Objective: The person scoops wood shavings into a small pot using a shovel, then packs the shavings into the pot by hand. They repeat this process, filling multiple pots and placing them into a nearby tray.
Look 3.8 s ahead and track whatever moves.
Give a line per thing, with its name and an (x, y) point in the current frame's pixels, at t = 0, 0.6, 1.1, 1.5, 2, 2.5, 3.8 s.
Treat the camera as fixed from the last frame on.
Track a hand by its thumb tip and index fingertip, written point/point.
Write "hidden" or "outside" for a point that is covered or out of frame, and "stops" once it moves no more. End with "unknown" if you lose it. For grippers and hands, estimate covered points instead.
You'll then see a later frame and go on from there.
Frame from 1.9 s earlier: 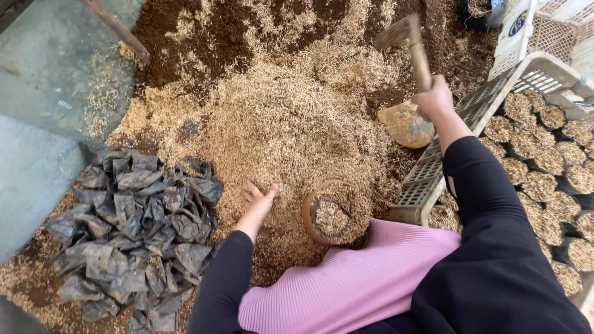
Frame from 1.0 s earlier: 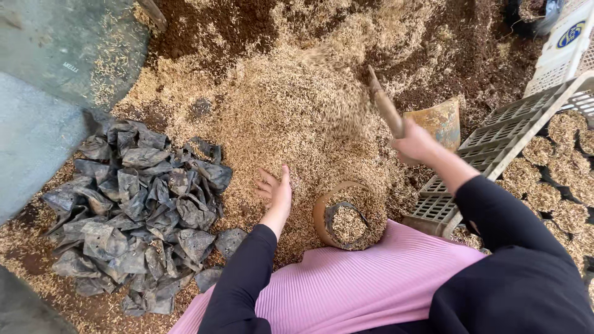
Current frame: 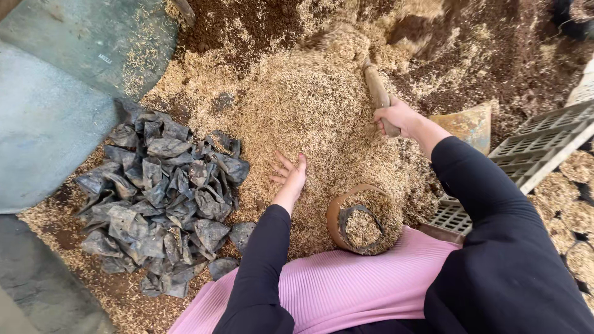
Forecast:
small hoe with wooden handle: (374, 83) (389, 36) (356, 43) (335, 47) (346, 3) (309, 54) (382, 101)
left hand: (303, 148)/(275, 149) (305, 143)/(276, 143) (311, 151)/(277, 144) (313, 150)/(277, 142) (313, 148)/(276, 141) (310, 149)/(273, 139) (273, 123)/(260, 132)
right hand: (373, 116)/(376, 101) (407, 101)/(414, 65) (332, 28)/outside (343, 80)/(346, 56) (362, 45)/outside (330, 81)/(324, 57) (392, 133)/(392, 103)

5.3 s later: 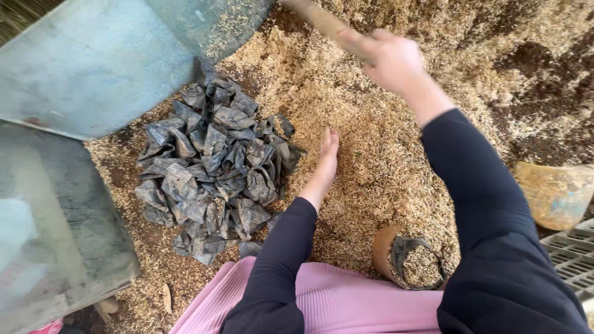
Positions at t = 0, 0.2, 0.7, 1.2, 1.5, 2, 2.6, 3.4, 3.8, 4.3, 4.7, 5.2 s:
small hoe with wooden handle: (325, 23) (288, 70) (357, 74) (467, 34) (437, 47) (465, 141) (368, 58) (507, 132) (508, 70) (498, 167) (576, 113) outside
left hand: (335, 130)/(326, 125) (340, 135)/(327, 128) (322, 137)/(319, 130) (326, 130)/(313, 124) (330, 128)/(309, 128) (358, 125)/(338, 126) (309, 113)/(293, 118) (401, 143)/(382, 120) (343, 132)/(323, 129) (381, 124)/(354, 117) (407, 146)/(381, 117) (369, 164)/(346, 144)
right hand: (365, 61)/(346, 33) (335, 92)/(302, 73) (395, 105)/(368, 80) (482, 86)/(497, 49) (431, 67)/(440, 59) (488, 184)/(487, 160) (379, 81)/(385, 59) (541, 194)/(548, 150) (495, 104)/(511, 85) (495, 193)/(501, 163) (572, 185)/outside (583, 144)/outside

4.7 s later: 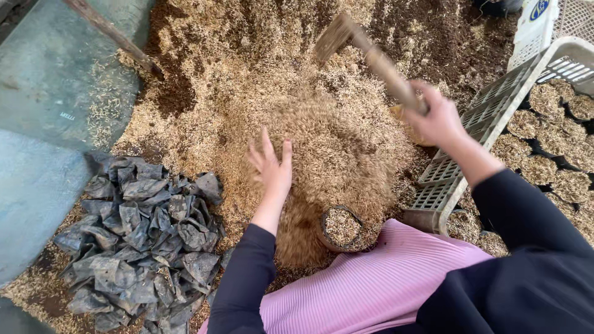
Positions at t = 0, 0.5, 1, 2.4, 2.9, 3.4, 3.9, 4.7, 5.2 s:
small hoe with wooden handle: (379, 63) (451, 70) (381, 88) (407, 99) (404, 131) (420, 76) (355, 118) (480, 63) (389, 101)
left hand: (288, 141)/(261, 128) (273, 169)/(253, 163) (273, 161)/(255, 157) (276, 159)/(258, 156) (265, 157)/(250, 154) (258, 162)/(241, 159) (257, 157)/(244, 156) (261, 165)/(246, 172) (264, 165)/(251, 171)
right hand: (406, 112)/(412, 86) (418, 79)/(443, 77) (366, 108)/(383, 103) (393, 101)/(390, 108) (423, 179)/(428, 157) (397, 84)/(426, 75) (354, 144)/(362, 117) (436, 78)/(479, 64) (392, 129)/(405, 103)

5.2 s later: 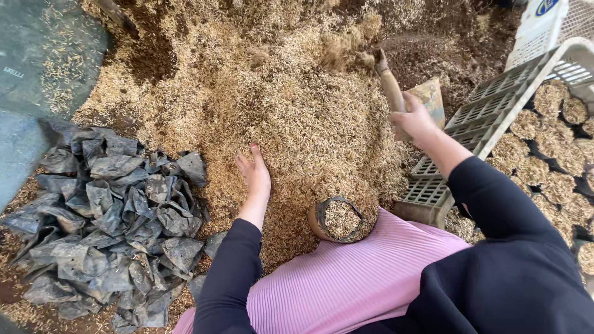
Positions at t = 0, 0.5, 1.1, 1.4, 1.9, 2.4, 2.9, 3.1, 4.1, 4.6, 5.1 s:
small hoe with wooden handle: (390, 86) (438, 64) (420, 58) (458, 50) (359, 90) (388, 83) (381, 111) (384, 131) (394, 96) stops
left hand: (254, 145)/(237, 151) (255, 150)/(239, 157) (251, 147)/(231, 153) (253, 149)/(228, 145) (249, 140)/(231, 140) (247, 131)/(232, 138) (265, 135)/(242, 140) (263, 141)/(244, 139) (256, 107)/(236, 113) (291, 105)/(256, 110) (299, 77)/(283, 107)
right hand: (391, 116)/(406, 90) (404, 74)/(419, 72) (406, 93)/(434, 70) (422, 55)/(451, 62) (356, 115)/(359, 92) (402, 144)/(411, 100) (373, 143)/(379, 120) (392, 184)/(398, 135) (340, 96)/(348, 95) (303, 111)/(322, 90) (311, 80)/(318, 73)

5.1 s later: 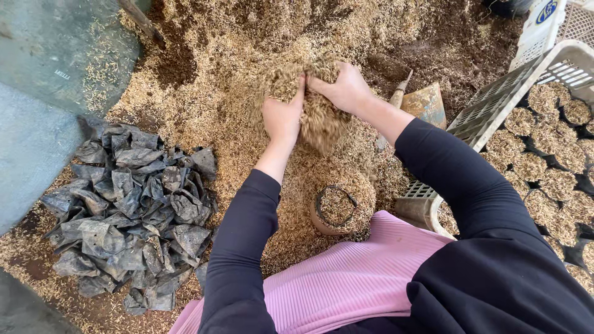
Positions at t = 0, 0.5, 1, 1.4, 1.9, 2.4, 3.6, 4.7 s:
left hand: (304, 81)/(290, 109) (304, 118)/(290, 124) (264, 153)/(245, 160) (290, 126)/(264, 140) (304, 112)/(298, 129) (227, 104)/(226, 109) (265, 76)/(261, 90) (275, 108)/(258, 128)
right hand: (314, 83)/(322, 78) (339, 111)/(346, 104) (366, 115)/(382, 115) (329, 110)/(342, 109) (328, 96)/(337, 95) (342, 69)/(355, 72) (330, 64)/(334, 60) (324, 92)/(319, 104)

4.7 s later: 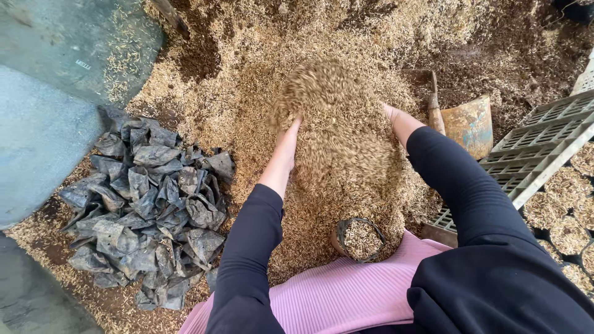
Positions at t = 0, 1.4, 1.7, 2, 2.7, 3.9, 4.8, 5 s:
black plastic planting bag filled with shavings: (360, 238) (360, 238) (360, 238) (360, 238) (360, 238) (362, 236) (353, 211) (368, 210)
left hand: (302, 112)/(281, 129) (290, 148)/(291, 153) (295, 136)/(295, 140) (300, 121)/(285, 121) (270, 110)/(266, 120) (353, 215)/(332, 197) (331, 200)/(337, 200) (348, 199)/(343, 210)
right hand: (356, 96)/(349, 106) (421, 157)/(396, 140) (368, 103)/(347, 113) (370, 79)/(351, 87) (368, 85)/(379, 79) (408, 170)/(398, 157) (361, 169)/(341, 168) (363, 130)/(351, 124)

